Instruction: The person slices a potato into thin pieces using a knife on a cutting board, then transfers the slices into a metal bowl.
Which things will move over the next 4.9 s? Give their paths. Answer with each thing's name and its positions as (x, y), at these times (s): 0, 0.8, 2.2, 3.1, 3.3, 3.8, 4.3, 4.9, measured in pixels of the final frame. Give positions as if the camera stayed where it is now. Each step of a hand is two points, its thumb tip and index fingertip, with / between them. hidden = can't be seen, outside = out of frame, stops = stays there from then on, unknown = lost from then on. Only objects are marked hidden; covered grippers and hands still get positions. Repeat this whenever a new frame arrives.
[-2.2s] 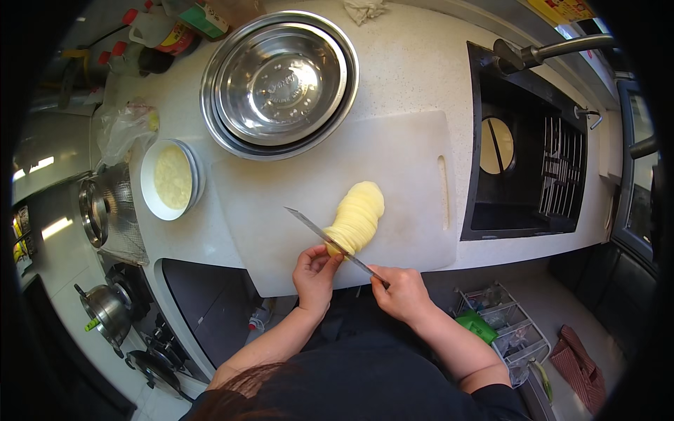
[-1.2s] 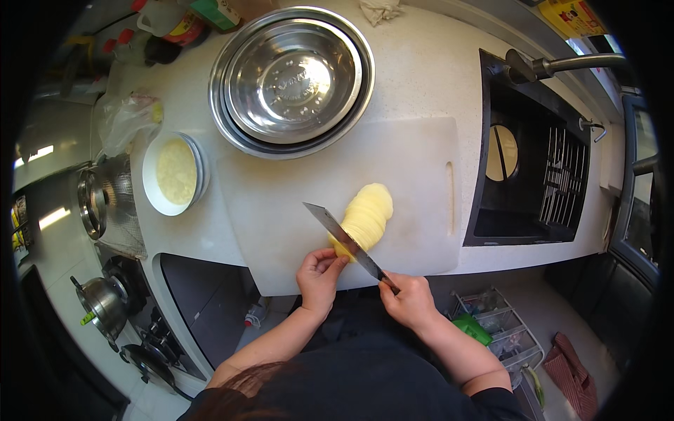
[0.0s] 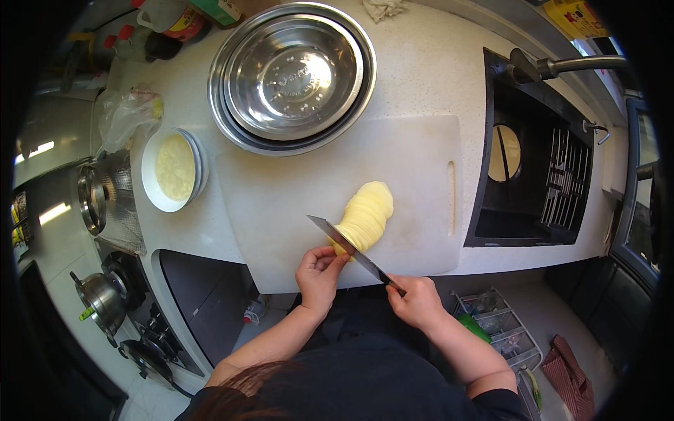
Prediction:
steel cleaver with wooden handle: (352, 250) (336, 236) (338, 234) (338, 231) (338, 231) (337, 234) (344, 239) (331, 226)
right hand: (390, 286)/(382, 275) (370, 280)/(366, 271) (370, 276)/(365, 266) (373, 273)/(367, 262) (372, 273)/(367, 262) (372, 274)/(367, 263) (379, 277)/(372, 267) (361, 269)/(360, 264)

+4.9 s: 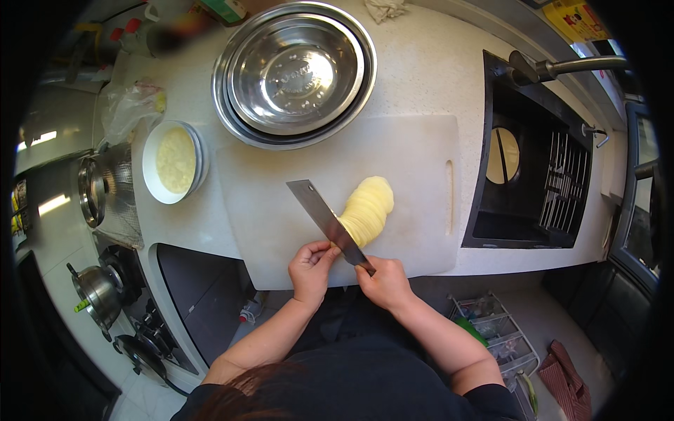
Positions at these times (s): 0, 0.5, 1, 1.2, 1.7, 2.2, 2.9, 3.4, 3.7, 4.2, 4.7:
steel cleaver with wooden handle: (329, 223) (320, 217) (351, 225) (369, 253) (392, 260) (399, 258) (443, 257) (437, 199) (415, 194) (401, 213) (375, 213)
peeled sliced potato: (366, 210) (363, 213) (367, 218) (367, 218) (367, 218) (371, 219) (359, 218) (364, 217) (375, 207) (374, 224) (369, 201)
left hand: (334, 249)/(328, 242) (333, 252)/(329, 249) (300, 232)/(300, 230) (263, 206)/(262, 201) (386, 269)/(379, 246) (365, 182)/(371, 175) (371, 174)/(380, 174) (359, 179)/(357, 165) (384, 219)/(367, 183) (378, 237)/(374, 215) (375, 231)/(382, 214)
right hand: (359, 267)/(357, 263) (348, 262)/(355, 255) (393, 265)/(399, 262) (420, 262)/(420, 260) (410, 267)/(415, 276) (441, 269)/(445, 274) (476, 274)/(479, 276) (461, 241)/(464, 237) (449, 227)/(450, 222) (434, 245)/(432, 238) (416, 243)/(419, 243)

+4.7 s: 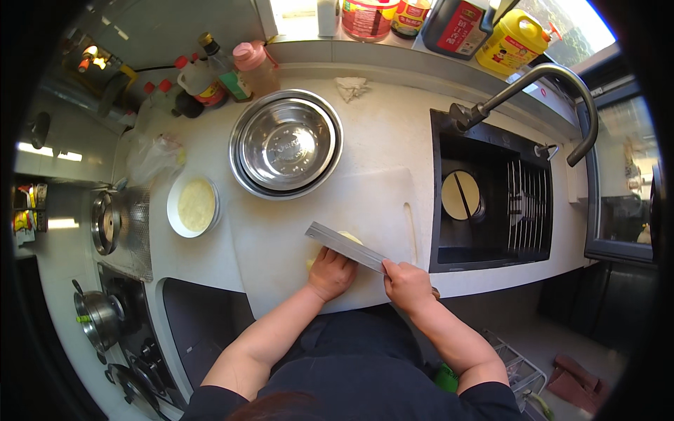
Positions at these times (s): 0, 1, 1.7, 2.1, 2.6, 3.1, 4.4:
steel cleaver with wooden handle: (351, 248) (351, 251) (341, 243) (349, 250) (348, 248) (338, 242) (342, 250)
right hand: (386, 270)/(388, 269) (389, 274)/(390, 272) (379, 268)/(379, 266) (388, 275)/(388, 273) (389, 273)/(386, 272) (377, 265)/(375, 264) (382, 273)/(380, 272)

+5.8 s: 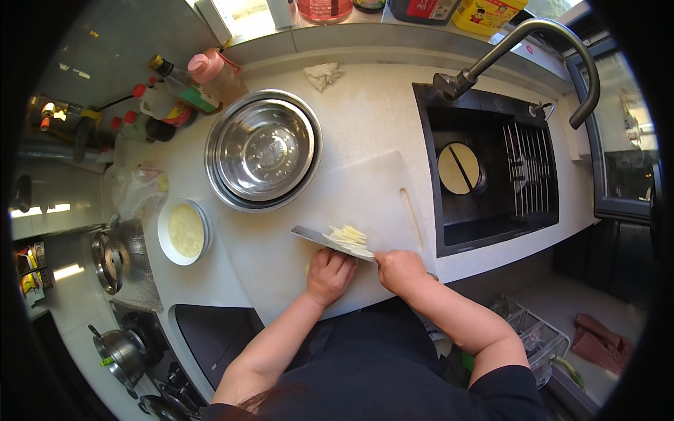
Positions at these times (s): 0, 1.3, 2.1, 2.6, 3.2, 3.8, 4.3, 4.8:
steel cleaver with wooden handle: (337, 246) (356, 260) (336, 249) (345, 241) (337, 250) (339, 250) (336, 240) (351, 261)
right hand: (381, 264)/(380, 262) (401, 278)/(400, 275) (384, 270)/(383, 267) (387, 263)/(387, 262) (384, 271)/(383, 270) (385, 270)/(384, 270) (378, 262)/(378, 262) (393, 284)/(390, 273)

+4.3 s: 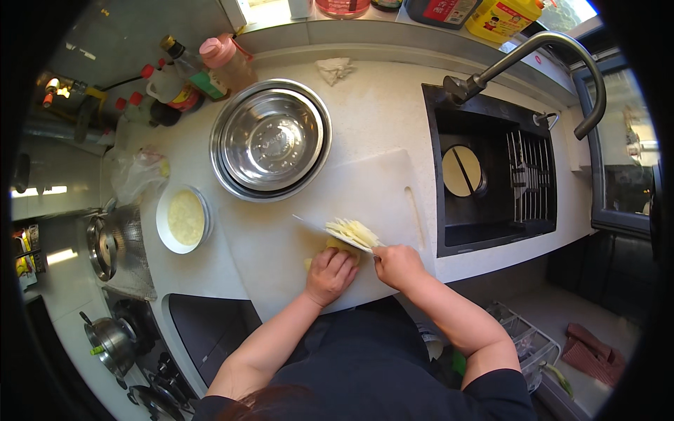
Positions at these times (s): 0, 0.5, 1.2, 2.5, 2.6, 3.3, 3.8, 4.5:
steel cleaver with wooden handle: (337, 236) (352, 258) (336, 243) (331, 242) (331, 241) (333, 245) (351, 258) (349, 256)
right hand: (379, 260)/(378, 260) (393, 282)/(390, 272) (379, 269)/(376, 263) (376, 267)/(376, 265) (375, 265)/(375, 263) (376, 265)/(377, 265) (396, 280)/(396, 279) (391, 277)/(391, 274)

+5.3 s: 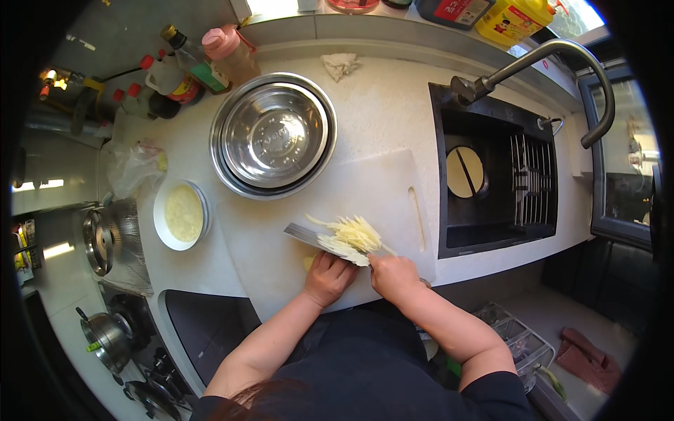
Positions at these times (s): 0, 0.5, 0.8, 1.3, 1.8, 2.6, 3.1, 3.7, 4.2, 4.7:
steel cleaver with wooden handle: (330, 246) (340, 254) (351, 262) (347, 261) (335, 249) (335, 257) (337, 255) (337, 253) (355, 265) (330, 249)
right hand: (375, 269)/(374, 265) (387, 277)/(385, 271) (395, 287)/(391, 276) (392, 283)/(388, 275) (379, 273)/(379, 271) (381, 279)/(377, 270) (380, 279)/(376, 270) (381, 277)/(381, 275) (399, 289)/(398, 286) (373, 271)/(373, 268)

